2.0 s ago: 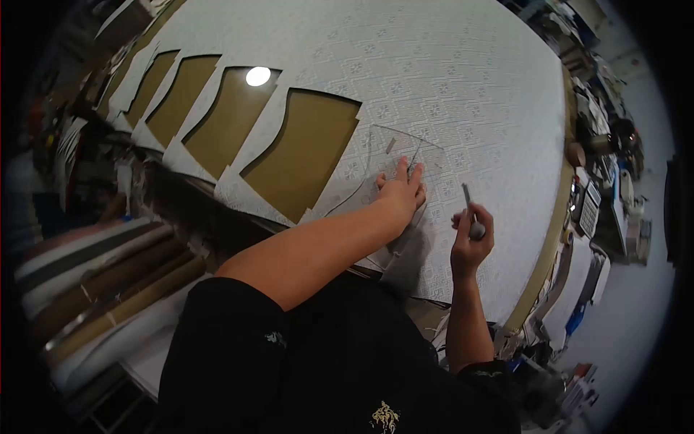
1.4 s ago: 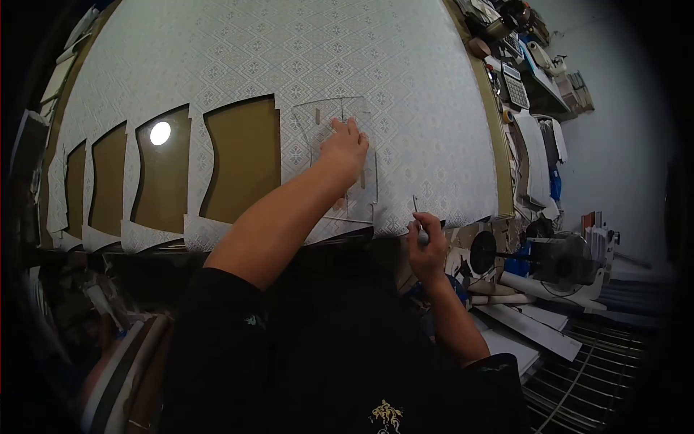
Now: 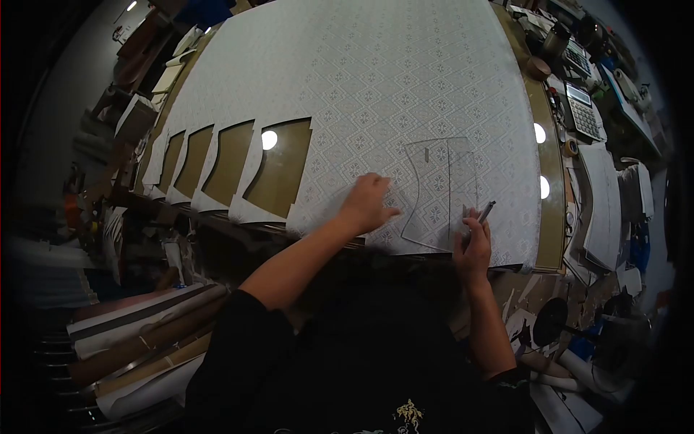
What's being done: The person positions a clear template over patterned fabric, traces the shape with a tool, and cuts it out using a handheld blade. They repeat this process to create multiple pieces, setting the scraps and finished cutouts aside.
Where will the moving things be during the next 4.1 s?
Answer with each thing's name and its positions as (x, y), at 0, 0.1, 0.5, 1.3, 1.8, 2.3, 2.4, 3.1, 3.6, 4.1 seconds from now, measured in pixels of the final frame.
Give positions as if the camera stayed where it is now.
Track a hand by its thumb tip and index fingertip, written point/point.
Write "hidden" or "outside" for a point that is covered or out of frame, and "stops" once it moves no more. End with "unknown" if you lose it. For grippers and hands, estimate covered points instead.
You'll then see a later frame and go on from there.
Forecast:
clear plastic template: (442, 193) (442, 193) (437, 188) (434, 186) (425, 188) (421, 191) (421, 189) (420, 184) (446, 190) (442, 190)
gray-handled cutting blade: (480, 219) (479, 220) (457, 203) (457, 204) (394, 199) (380, 194) (379, 193) (382, 198) (491, 218) (490, 217)
white patterned fabric cutout: (349, 181) (349, 181) (347, 177) (352, 164) (269, 180) (154, 149) (150, 160) (161, 163) stops
left hand: (395, 214)/(387, 179) (367, 204)/(353, 173) (354, 194)/(332, 170) (340, 164)/(327, 158) (253, 189)/(246, 173) (139, 161)/(125, 157) (137, 160)/(123, 160) (333, 169)/(334, 148) (410, 210)/(411, 185) (420, 200)/(421, 165)
right hand: (460, 234)/(466, 221) (457, 234)/(465, 220) (435, 219)/(442, 205) (437, 218)/(443, 205) (381, 219)/(380, 204) (367, 211)/(367, 197) (367, 211)/(367, 197) (366, 218)/(366, 203) (475, 236)/(480, 223) (475, 236)/(478, 222)

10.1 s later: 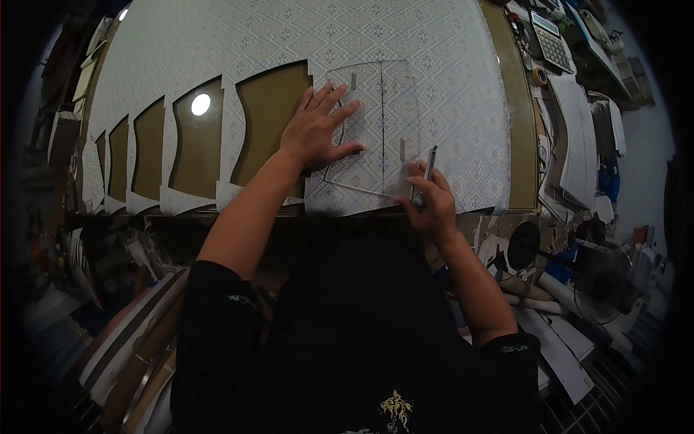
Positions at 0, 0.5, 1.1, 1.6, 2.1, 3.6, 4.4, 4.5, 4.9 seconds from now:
gray-handled cutting blade: (427, 173) hidden hidden (428, 172) (426, 172) (426, 172) (442, 210) (438, 211) (435, 205)

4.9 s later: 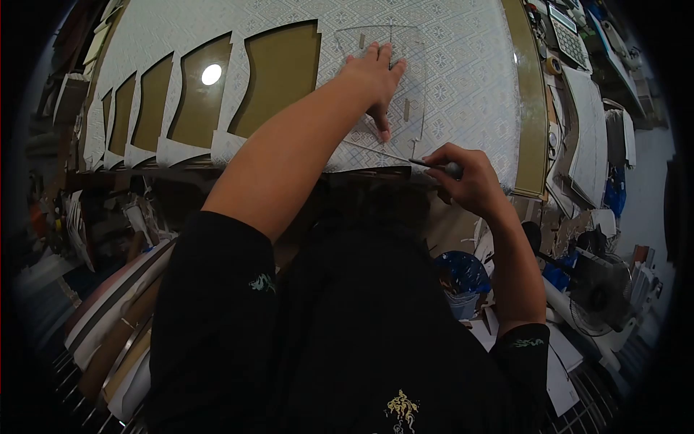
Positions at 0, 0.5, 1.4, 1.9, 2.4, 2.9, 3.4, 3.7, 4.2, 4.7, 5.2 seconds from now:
gray-handled cutting blade: (437, 166) (430, 166) (340, 144) (423, 186) (440, 178) (428, 176) (424, 175) (420, 171) (440, 166) (451, 146) (449, 142)
right hand: (431, 171)/(431, 161) (431, 172)/(429, 163) (332, 143)/(330, 131) (412, 194)/(412, 180) (434, 175)/(440, 171) (426, 167)/(432, 169) (417, 170)/(425, 170) (414, 165)/(422, 161) (434, 163)/(441, 157) (447, 152)/(446, 143) (447, 149)/(444, 140)

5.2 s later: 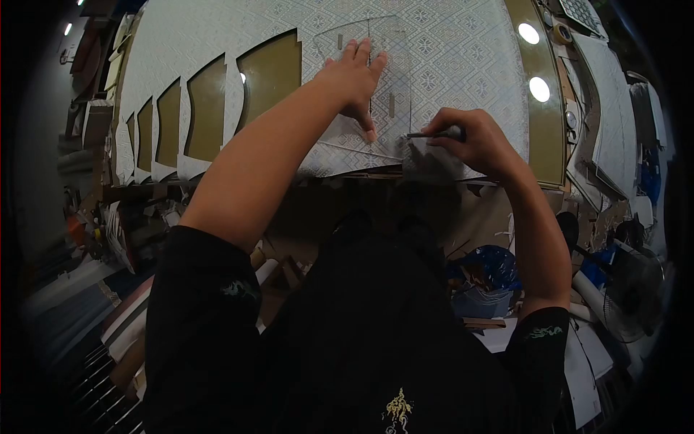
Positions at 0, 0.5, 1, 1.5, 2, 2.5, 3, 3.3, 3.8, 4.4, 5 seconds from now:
gray-handled cutting blade: (436, 135) (432, 135) (434, 136) (431, 155) (428, 146) (427, 149) (418, 39) (423, 41) (425, 17) (428, 31) (413, 22)
right hand: (434, 143)/(429, 133) (434, 144)/(429, 136) (432, 147)/(429, 138) (424, 150)/(427, 146) (421, 139)/(430, 138) (417, 144)/(427, 143) (409, 39)/(418, 37) (415, 39)/(423, 37) (421, 23)/(422, 18) (422, 35)/(423, 31) (403, 20)/(413, 19)

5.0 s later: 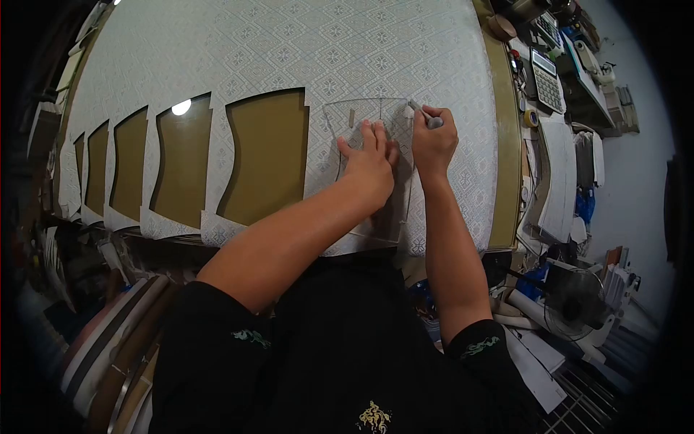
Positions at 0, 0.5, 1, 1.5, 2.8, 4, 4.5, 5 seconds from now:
gray-handled cutting blade: (426, 115) (427, 110) (387, 83) (376, 83) (312, 81) (313, 203) (358, 122) (465, 191)
left hand: (381, 186)/(390, 142) (371, 208)/(388, 139) (367, 221)/(385, 144) (384, 170)/(382, 143) (389, 171)/(386, 148) (391, 167)/(388, 144) (392, 173)/(385, 143) (364, 213)/(387, 141)
right hand: (418, 111)/(426, 111) (421, 107)/(428, 105) (387, 91)/(381, 83) (374, 90)/(368, 83) (325, 86)/(314, 87) (319, 204)/(308, 203) (352, 137)/(340, 126) (452, 193)/(457, 184)

